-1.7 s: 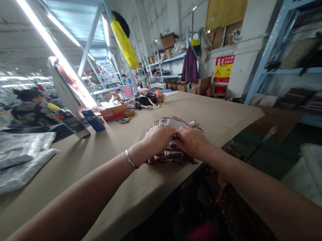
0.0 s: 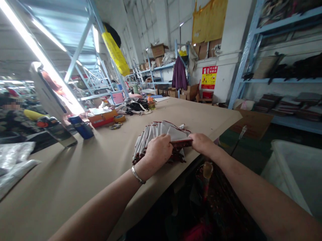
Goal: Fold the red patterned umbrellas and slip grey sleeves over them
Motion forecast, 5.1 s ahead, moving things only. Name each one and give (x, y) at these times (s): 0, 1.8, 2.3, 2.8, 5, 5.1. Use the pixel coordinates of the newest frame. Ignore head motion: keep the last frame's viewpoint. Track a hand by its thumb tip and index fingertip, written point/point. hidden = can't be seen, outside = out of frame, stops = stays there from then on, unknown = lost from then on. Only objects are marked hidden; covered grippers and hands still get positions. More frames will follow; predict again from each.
grey-lined red patterned sleeve: (178, 136) (209, 171) (208, 187) (211, 183) (218, 190) (218, 190)
left hand: (168, 144)/(169, 147) (204, 167)/(204, 174) unknown

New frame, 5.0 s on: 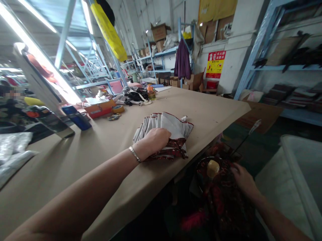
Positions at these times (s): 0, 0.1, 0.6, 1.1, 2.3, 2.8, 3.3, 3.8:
grey-lined red patterned sleeve: (174, 127) (174, 126) (172, 125) (198, 153) (214, 178) (196, 174) (236, 123) (226, 196)
left hand: (166, 138)/(166, 141) (167, 136)/(166, 138) (159, 126)/(159, 130) (177, 157)/(173, 159) (201, 180)/(201, 179) (186, 176)/(186, 176) (189, 149)/(191, 147) (160, 146)/(163, 146)
right hand: (233, 167)/(231, 166) (223, 144)/(221, 142) (180, 131)/(181, 131) (208, 189)/(201, 187) unknown

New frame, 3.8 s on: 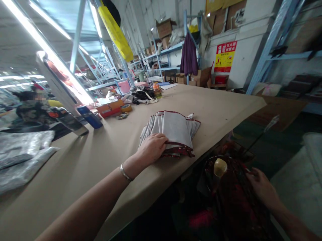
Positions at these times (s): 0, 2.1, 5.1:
grey-lined red patterned sleeve: (177, 130) (181, 132) (239, 200)
left hand: (166, 144)/(170, 144) (165, 151)/(166, 154) (172, 150)/(173, 152)
right hand: (246, 173)/(248, 169) (200, 138)/(195, 130) (238, 180)/(236, 178)

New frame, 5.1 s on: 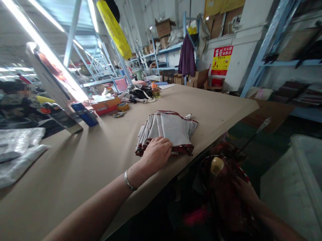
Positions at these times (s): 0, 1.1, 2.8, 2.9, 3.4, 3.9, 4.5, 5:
grey-lined red patterned sleeve: (175, 131) (217, 150) (209, 160) (204, 172) (245, 147) (230, 197) hidden hidden
left hand: (172, 149)/(172, 151) (181, 153)/(178, 156) (198, 162)/(197, 166) (190, 172)/(188, 177) (198, 171)/(198, 169) (170, 147)/(171, 148) (169, 140)/(168, 142) (166, 136)/(167, 139)
right hand: (232, 178)/(230, 177) (209, 186)/(200, 184) (214, 166)/(209, 168) (214, 173)/(208, 176) (241, 153)/(235, 151) (237, 178)/(233, 176) (172, 145)/(176, 139) (184, 141)/(182, 132)

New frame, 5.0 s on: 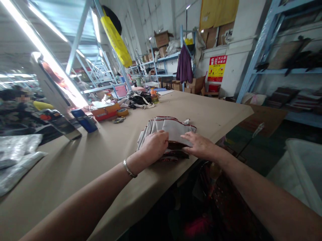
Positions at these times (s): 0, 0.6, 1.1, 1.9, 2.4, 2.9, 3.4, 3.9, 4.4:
grey-lined red patterned sleeve: (176, 134) (177, 132) (200, 146) (217, 166) (213, 188) (212, 166) (206, 177) (218, 191) (231, 204)
left hand: (165, 141)/(167, 144) (170, 144)/(171, 147) (177, 165)/(178, 166) (206, 158)/(206, 160) (206, 186)/(209, 191) (208, 162)/(208, 164) (195, 179)/(190, 181) (179, 153)/(181, 151) (166, 152)/(170, 154)
right hand: (183, 146)/(181, 138) (176, 148)/(172, 136) (213, 173)/(205, 165) (229, 154)/(223, 157) unknown

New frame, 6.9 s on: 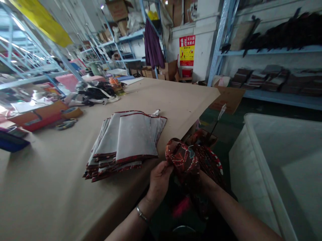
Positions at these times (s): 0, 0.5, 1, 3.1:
grey-lined red patterned sleeve: (182, 158) (175, 149) hidden hidden
left hand: (173, 168)/(175, 165) (163, 166)/(163, 166) (216, 214)/(232, 210) unknown
right hand: (187, 169)/(184, 174) (191, 169)/(180, 161) unknown

